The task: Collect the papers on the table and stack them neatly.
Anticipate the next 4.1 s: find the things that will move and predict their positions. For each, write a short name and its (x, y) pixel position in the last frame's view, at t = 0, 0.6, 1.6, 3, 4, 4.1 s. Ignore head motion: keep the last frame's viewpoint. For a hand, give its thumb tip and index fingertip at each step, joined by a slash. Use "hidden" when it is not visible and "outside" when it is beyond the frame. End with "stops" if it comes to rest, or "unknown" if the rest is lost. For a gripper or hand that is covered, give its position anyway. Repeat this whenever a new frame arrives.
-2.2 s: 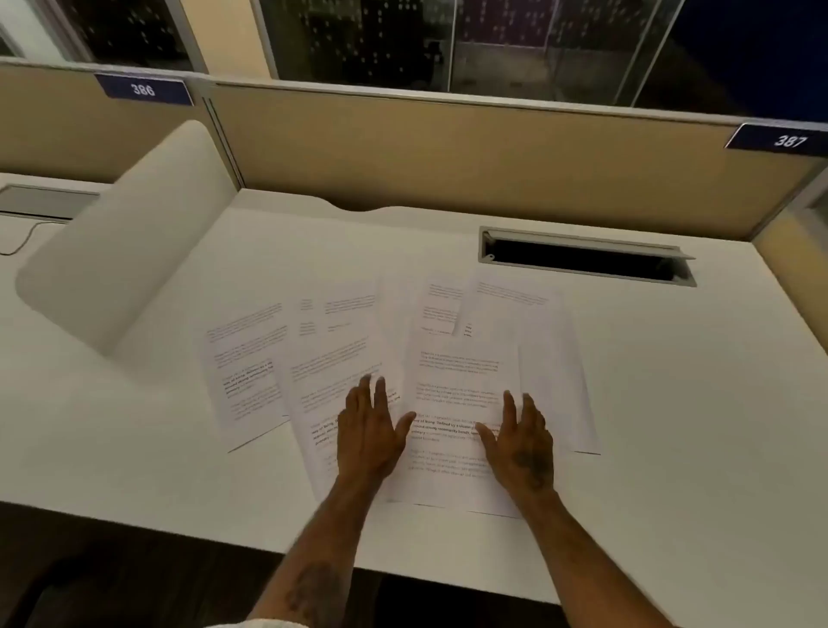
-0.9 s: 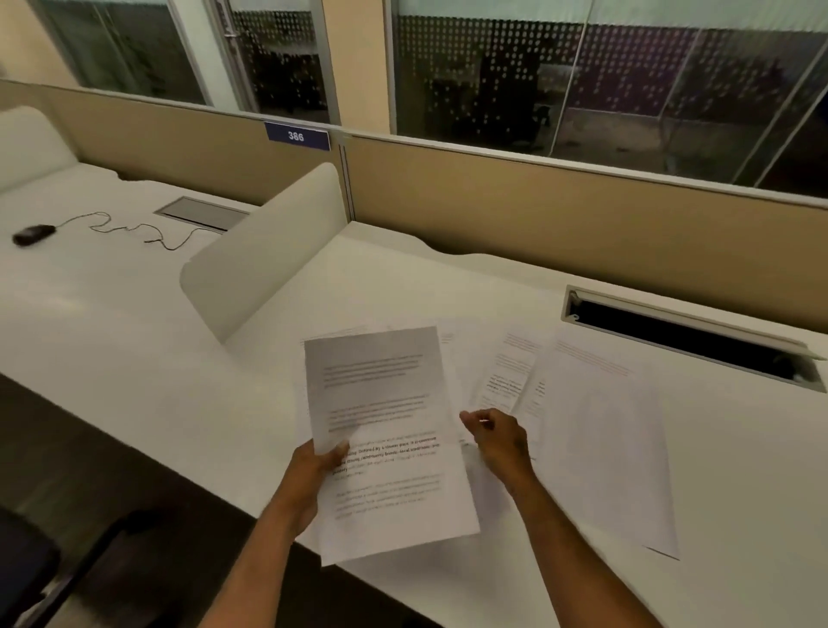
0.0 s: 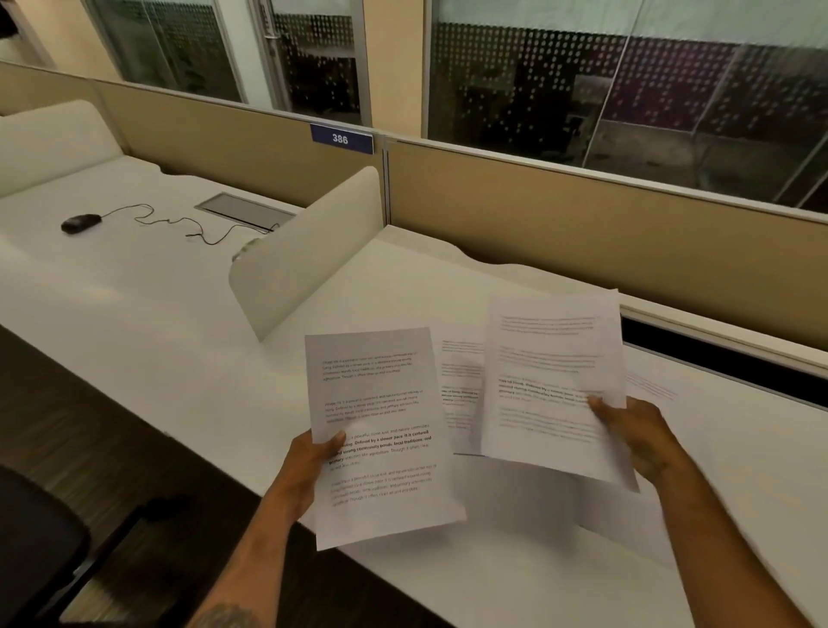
printed white paper stack: (382, 434) (458, 433) (477, 404) (473, 388) (460, 372) (492, 375)
printed white paper sheet: (554, 386) (489, 424) hidden hidden hidden hidden
printed white paper sheet: (647, 499) (647, 499) (751, 413) (657, 418) (564, 359) (545, 364)
printed white paper sheet: (644, 377) (644, 377) (644, 377) (577, 408) hidden hidden
left hand: (349, 440)/(351, 429) (415, 407)/(422, 404) (440, 399)/(441, 390) (439, 382)/(439, 378) (453, 368)/(454, 364) (454, 366)/(457, 363)
right hand: (586, 399)/(587, 400) (492, 429)/(503, 425) (749, 451)/(773, 448) (674, 437)/(692, 453) (591, 373)/(579, 367) (567, 377)/(557, 370)

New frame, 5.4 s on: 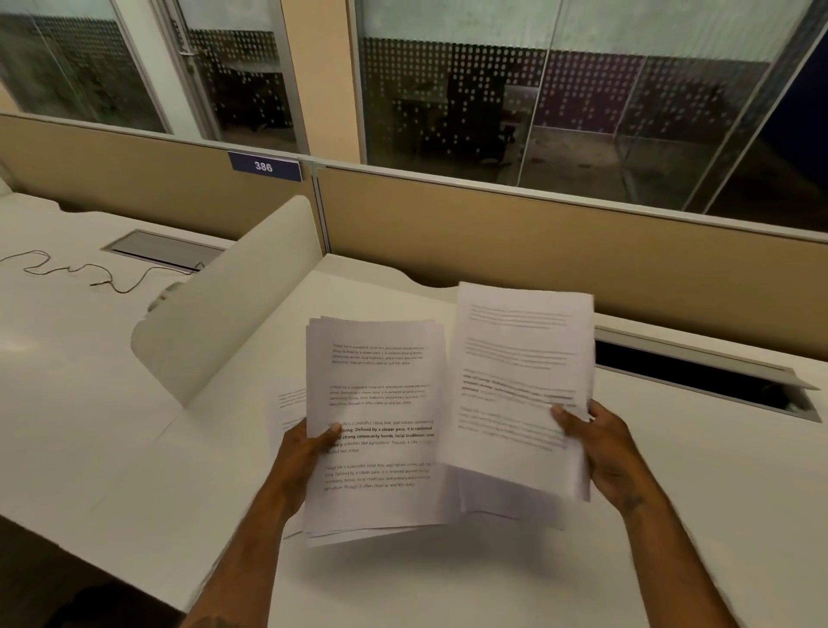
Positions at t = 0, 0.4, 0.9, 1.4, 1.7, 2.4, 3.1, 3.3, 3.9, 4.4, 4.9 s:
printed white paper stack: (378, 427) (393, 427) (348, 433) (341, 421) (339, 427) (300, 446) (268, 449) (271, 443) (269, 430) (279, 437) (200, 463)
printed white paper sheet: (520, 386) (398, 421) hidden hidden hidden hidden hidden hidden hidden hidden hidden
printed white paper sheet: (517, 502) (517, 502) (499, 438) (534, 352) (532, 457) (517, 464) (442, 437) (447, 427) (343, 403) hidden hidden
printed white paper sheet: hidden hidden (421, 437) (421, 437) (421, 437) (421, 437) (354, 434) (354, 427) hidden hidden hidden
printed white paper sheet: hidden hidden hidden hidden hidden hidden (262, 413) (262, 413) (262, 413) (262, 413) (344, 428)
left hand: (343, 428)/(344, 417) (323, 406)/(350, 412) (304, 438)/(306, 426) (296, 427)/(300, 419) (293, 435)/(298, 426) (255, 457)/(259, 446) (219, 461)/(226, 450) (224, 453)/(231, 443) (257, 427)/(265, 415) (230, 449)/(239, 439) (149, 486)/(159, 471)
right hand: (551, 411)/(553, 399) (429, 440)/(441, 424) (527, 497)/(568, 501) (572, 406)/(575, 402) (513, 529)/(505, 510) (541, 479)/(554, 477) (464, 460)/(491, 452) (468, 440)/(486, 429) (381, 420)/(387, 401) (347, 404)/(363, 392) (424, 443)/(445, 443)

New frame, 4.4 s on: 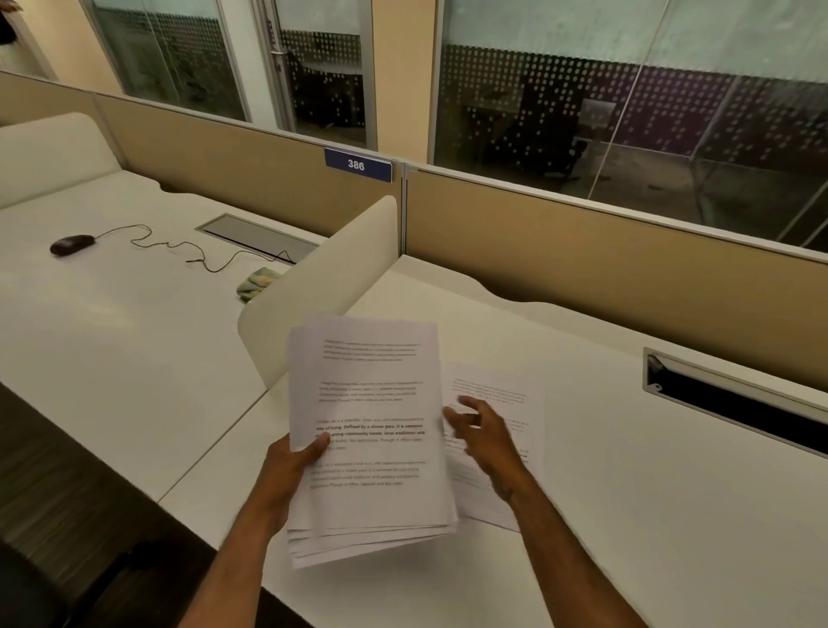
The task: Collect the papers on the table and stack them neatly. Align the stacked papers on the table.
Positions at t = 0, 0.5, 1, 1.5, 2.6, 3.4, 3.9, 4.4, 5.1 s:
printed white paper stack: (371, 434) (295, 448) (264, 459) (279, 460) (612, 504) (672, 497) (664, 489) (642, 488) (644, 456)
printed white paper sheet: (498, 440) (469, 440) (380, 445) (398, 440) hidden hidden hidden hidden hidden
left hand: (329, 439)/(331, 430) (252, 464)/(257, 450) (220, 477)/(227, 461) (238, 474)/(241, 462) (572, 482)/(564, 473) (634, 458)/(613, 439) (591, 393)/(605, 417) (614, 457)/(617, 454) (501, 418)/(492, 395)
right hand: (442, 411)/(453, 401) (504, 461)/(523, 464) (434, 455)/(471, 437) (453, 450)/(461, 440) (654, 532)/(668, 479) (784, 475)/(722, 462) (769, 448)/(719, 446) (665, 483)/(668, 462) (759, 490)/(742, 450)

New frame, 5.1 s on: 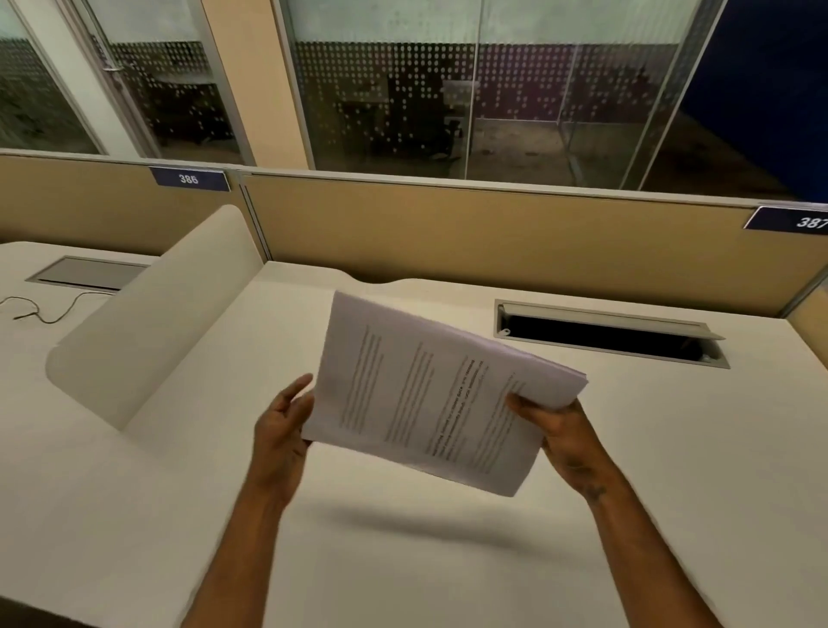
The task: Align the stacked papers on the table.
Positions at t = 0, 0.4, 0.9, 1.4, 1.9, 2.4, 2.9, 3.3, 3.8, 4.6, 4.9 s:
printed white paper stack: (437, 395) (429, 419) (436, 446) (435, 339) (429, 402) (425, 421) (392, 337) (417, 378) (415, 427) (408, 333) (404, 342)
left hand: (313, 396)/(315, 377) (355, 404)/(359, 402) (375, 442)/(373, 435) (373, 382)/(369, 366) (393, 389)/(394, 376) (393, 432)/(392, 407) (372, 368)/(357, 338) (300, 373)/(281, 341) (358, 434)/(360, 424) (357, 384)/(352, 357) (346, 412)/(346, 384)
right hand: (512, 397)/(510, 368) (497, 412)/(491, 391) (492, 435)/(487, 419) (475, 359)/(477, 328) (462, 387)/(459, 366) (458, 415)/(451, 401) (463, 403)/(471, 369) (494, 371)/(485, 360) (470, 432)/(467, 420) (451, 375)/(451, 347) (462, 350)/(463, 331)

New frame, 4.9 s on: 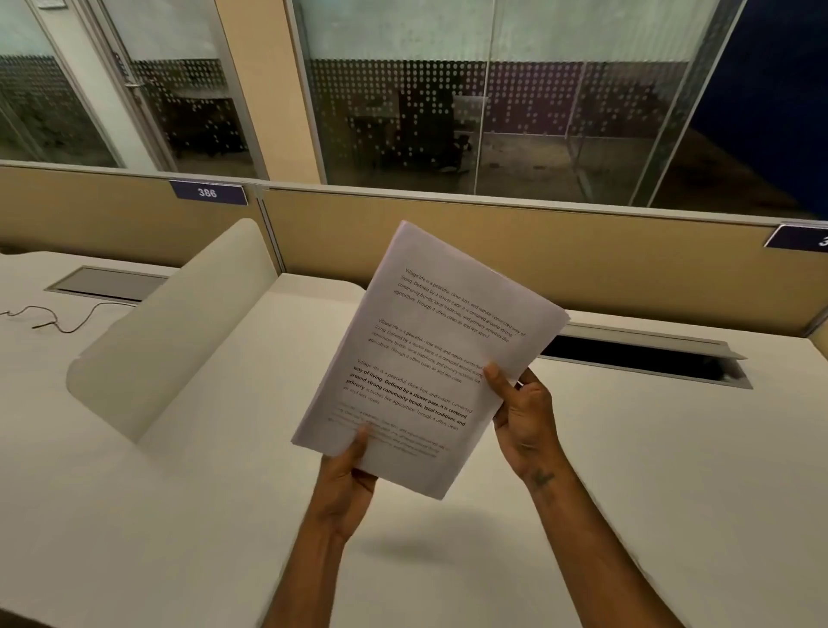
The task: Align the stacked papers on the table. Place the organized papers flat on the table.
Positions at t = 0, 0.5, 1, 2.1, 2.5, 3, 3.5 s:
printed white paper stack: (424, 360) (421, 399) (423, 407) (453, 344) stops
left hand: (365, 430)/(365, 402) (373, 386)/(381, 381) (375, 454)/(381, 442) (409, 355)/(411, 356) (409, 356)/(409, 359) (404, 356)/(403, 353) (404, 355)/(402, 354)
right hand: (485, 370)/(485, 350) (472, 382)/(466, 370) (463, 441)/(455, 432) (500, 364)/(493, 371) (499, 365)/(502, 365) stops

